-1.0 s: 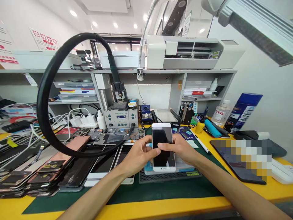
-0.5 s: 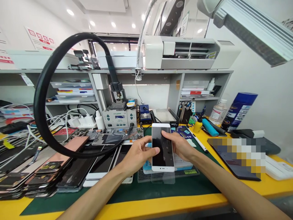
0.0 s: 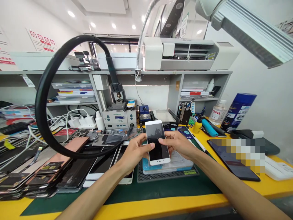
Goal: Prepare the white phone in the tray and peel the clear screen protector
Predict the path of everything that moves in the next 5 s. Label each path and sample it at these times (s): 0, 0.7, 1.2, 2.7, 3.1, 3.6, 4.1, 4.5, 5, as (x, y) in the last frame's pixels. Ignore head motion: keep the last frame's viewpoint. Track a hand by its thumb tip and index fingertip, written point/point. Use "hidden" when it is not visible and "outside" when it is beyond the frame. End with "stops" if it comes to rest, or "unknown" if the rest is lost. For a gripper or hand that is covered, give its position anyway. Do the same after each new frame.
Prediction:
white smartphone: (157, 142) (159, 145) (161, 147) (161, 152) (161, 152) (159, 150) (159, 151) (161, 153) (162, 154)
clear screen protector film: (158, 149) hidden hidden (160, 156) (159, 158) (157, 156) (158, 161) (159, 158) (160, 162)
left hand: (156, 144)/(156, 136) (159, 148)/(159, 142) (160, 150)/(161, 141) (161, 155)/(163, 147) (160, 153)/(162, 146) (159, 151)/(160, 144) (159, 152)/(160, 144) (161, 154)/(161, 150) (161, 154)/(160, 154)
right hand: (158, 141)/(156, 142) (161, 142)/(157, 128) (162, 141)/(160, 138) (164, 135)/(165, 139) (169, 128)/(166, 139) (165, 137)/(159, 134) (169, 126)/(164, 138) (158, 146)/(159, 132) (163, 129)/(162, 138)

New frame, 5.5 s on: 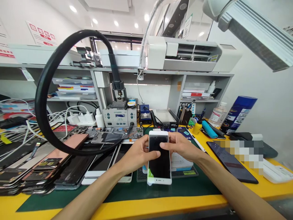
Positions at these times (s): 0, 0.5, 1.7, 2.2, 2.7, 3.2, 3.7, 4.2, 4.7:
white smartphone: (159, 157) (161, 161) (163, 158) (161, 163) (162, 163) (161, 165) stops
clear screen protector film: (159, 161) hidden (164, 171) hidden hidden hidden hidden hidden hidden
left hand: (162, 153)/(160, 142) (158, 143)/(157, 155) (156, 143)/(157, 159) (161, 151)/(157, 144) (155, 141)/(153, 148) (161, 147)/(156, 149) (155, 143)/(154, 151) (160, 147)/(153, 152) (154, 137)/(153, 149)
right hand: (161, 146)/(155, 141) (163, 149)/(157, 147) (164, 146)/(157, 141) (161, 151)/(154, 145) (162, 152)/(153, 145) (161, 154)/(153, 148) stops

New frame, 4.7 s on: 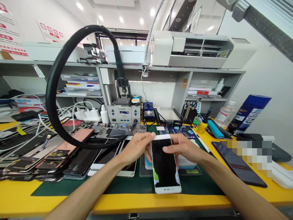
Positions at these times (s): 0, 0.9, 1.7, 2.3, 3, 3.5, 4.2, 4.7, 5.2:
white smartphone: (164, 163) (166, 160) (164, 159) (164, 155) (158, 139) (160, 135) (145, 127) (138, 127) (141, 130)
clear screen protector film: hidden hidden hidden (167, 167) (166, 148) (170, 137) (183, 114) hidden hidden
left hand: (158, 134)/(156, 146) (154, 142)/(161, 144) (161, 143)/(157, 144) (159, 138)/(155, 141) (149, 131)/(148, 131) (151, 140)/(152, 133) (141, 122)/(153, 124) (134, 121)/(146, 124) (136, 122)/(146, 124)
right hand: (163, 151)/(156, 146) (165, 148)/(158, 142) (163, 147)/(160, 143) (166, 130)/(162, 141) (164, 130)/(162, 143) (170, 125)/(168, 129) (186, 117)/(182, 120) (185, 130)/(187, 131) unknown

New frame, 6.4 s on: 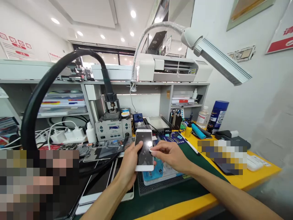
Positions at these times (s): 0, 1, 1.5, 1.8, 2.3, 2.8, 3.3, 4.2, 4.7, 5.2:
white smartphone: (144, 150) (145, 151) (143, 148) (145, 149) (149, 153) (149, 155) (151, 161) (153, 155) (149, 152) (140, 147)
small green and white sticker: (152, 150) (149, 154) (148, 160) (151, 149) (161, 136) (161, 137) (162, 135) (146, 163) (146, 162) (150, 157)
left hand: (146, 143)/(146, 139) (145, 143)/(147, 142) (141, 142)/(144, 142) (145, 143)/(147, 142) (145, 141)/(156, 144) (150, 143)/(158, 150) (155, 145)/(158, 158) (153, 145)/(153, 161) (148, 143)/(151, 149) (138, 140)/(144, 140)
right hand: (153, 153)/(150, 153) (152, 156)/(150, 156) (152, 163)/(149, 164) (154, 150)/(152, 150) (162, 135)/(160, 135) (162, 137)/(161, 137) (164, 138)/(161, 135) (150, 175)/(141, 169) (148, 174)/(140, 167) (152, 167)/(145, 163)

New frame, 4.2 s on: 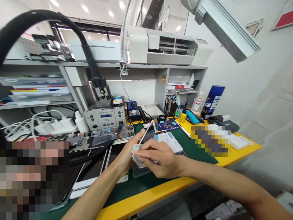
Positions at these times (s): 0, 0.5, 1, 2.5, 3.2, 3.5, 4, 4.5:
white smartphone: (146, 141) (142, 138) (133, 134) (142, 141) (145, 146) (145, 148) (147, 154) (147, 155)
small green and white sticker: (137, 149) (137, 148) (141, 143) (159, 120) (157, 122) (156, 124) (157, 126) (160, 129)
left hand: (147, 131)/(147, 146) (142, 130)/(144, 135) (131, 127)/(137, 126) (138, 129)/(143, 134) (142, 133)/(149, 140) (142, 133)/(155, 145) (147, 137)/(159, 151) (147, 137)/(158, 154)
right hand: (143, 159)/(133, 155) (141, 159)/(133, 153) (145, 152)/(138, 149) (160, 117)/(157, 116) (158, 120)/(156, 119) (156, 122)/(154, 121) (158, 124)/(156, 125) (158, 126)/(159, 130)

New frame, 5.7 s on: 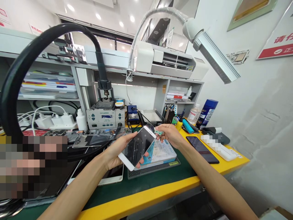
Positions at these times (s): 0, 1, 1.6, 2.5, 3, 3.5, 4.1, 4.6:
white smartphone: (138, 147) (137, 142) (135, 141) (132, 133) (137, 134) (137, 136) (139, 134) (145, 127)
small green and white sticker: (159, 133) (154, 136) (146, 156) (145, 145) (148, 154) (147, 155) (149, 151) (152, 146)
left hand: (139, 134)/(147, 143) (136, 130)/(146, 139) (137, 130)/(138, 137) (127, 125)/(132, 125) (133, 127)/(139, 125) (135, 129)/(140, 128) (137, 128)/(142, 129) (143, 134)/(142, 143)
right hand: (155, 129)/(157, 132) (151, 131)/(152, 137) (141, 150)/(146, 153) (144, 141)/(142, 143) (140, 141)/(145, 154) (139, 148)/(146, 153) (144, 141)/(147, 149) (149, 135)/(149, 142)

